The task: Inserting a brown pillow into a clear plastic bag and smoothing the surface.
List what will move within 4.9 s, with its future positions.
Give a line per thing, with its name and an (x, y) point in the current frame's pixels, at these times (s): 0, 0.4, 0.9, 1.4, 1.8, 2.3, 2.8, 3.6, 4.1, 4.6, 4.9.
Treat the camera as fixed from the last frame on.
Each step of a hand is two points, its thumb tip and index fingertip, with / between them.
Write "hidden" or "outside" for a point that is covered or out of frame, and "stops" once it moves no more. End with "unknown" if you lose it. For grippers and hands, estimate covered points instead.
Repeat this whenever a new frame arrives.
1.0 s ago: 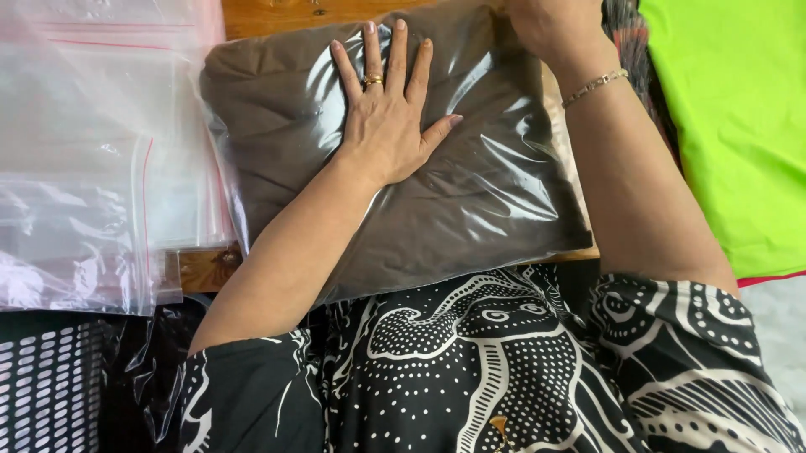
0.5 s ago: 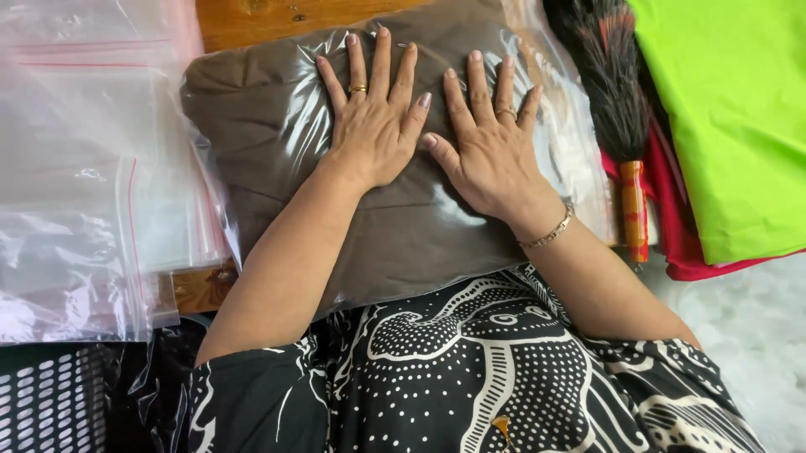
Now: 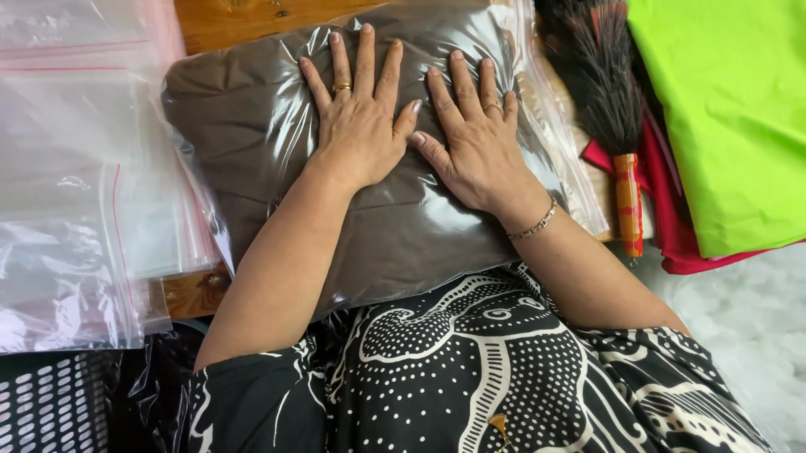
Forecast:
brown pillow in clear plastic bag: (371, 155) (371, 155) (372, 154) (371, 154) (371, 153) (374, 153) (374, 153) (376, 154) (375, 173) (356, 174) (351, 175)
left hand: (417, 104)/(395, 41) (406, 83)/(378, 33) (426, 106)/(408, 45) (425, 106)/(406, 42) (425, 107)/(405, 41) (428, 108)/(407, 42) (427, 106)/(404, 40) (415, 107)/(394, 39) (417, 98)/(394, 44) outside outside
right hand: (413, 136)/(430, 70) (418, 133)/(431, 69) (428, 120)/(449, 62) (422, 125)/(449, 61) (430, 119)/(452, 60) (383, 195)/(424, 102) (395, 221)/(415, 138) (456, 213)/(474, 146) (485, 154)/(506, 92) (505, 36)/(525, 19) (489, 56)/(514, 45)

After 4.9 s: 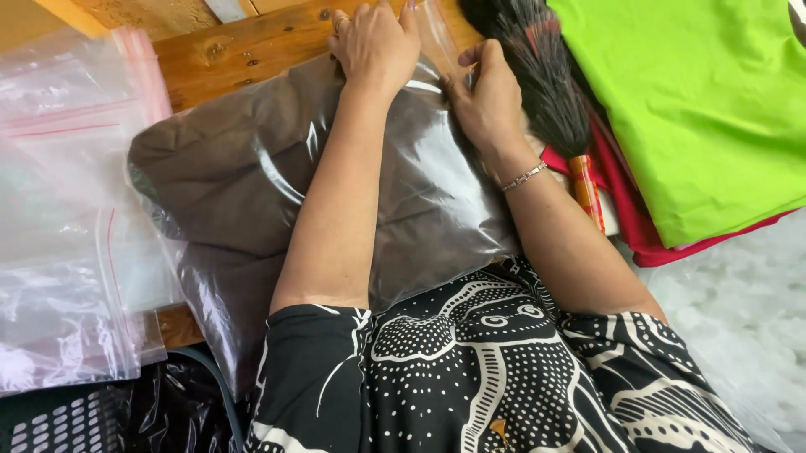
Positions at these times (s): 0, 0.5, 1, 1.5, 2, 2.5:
left hand: (408, 5)/outside (413, 18)/(388, 44) outside/(393, 33) outside/(370, 17) outside/(397, 15) outside/(380, 13)
right hand: (446, 78)/(466, 66) (442, 84)/(461, 85) (448, 76)/(470, 97) (458, 82)/(471, 106) (453, 79)/(475, 43) (416, 19)/(428, 26)

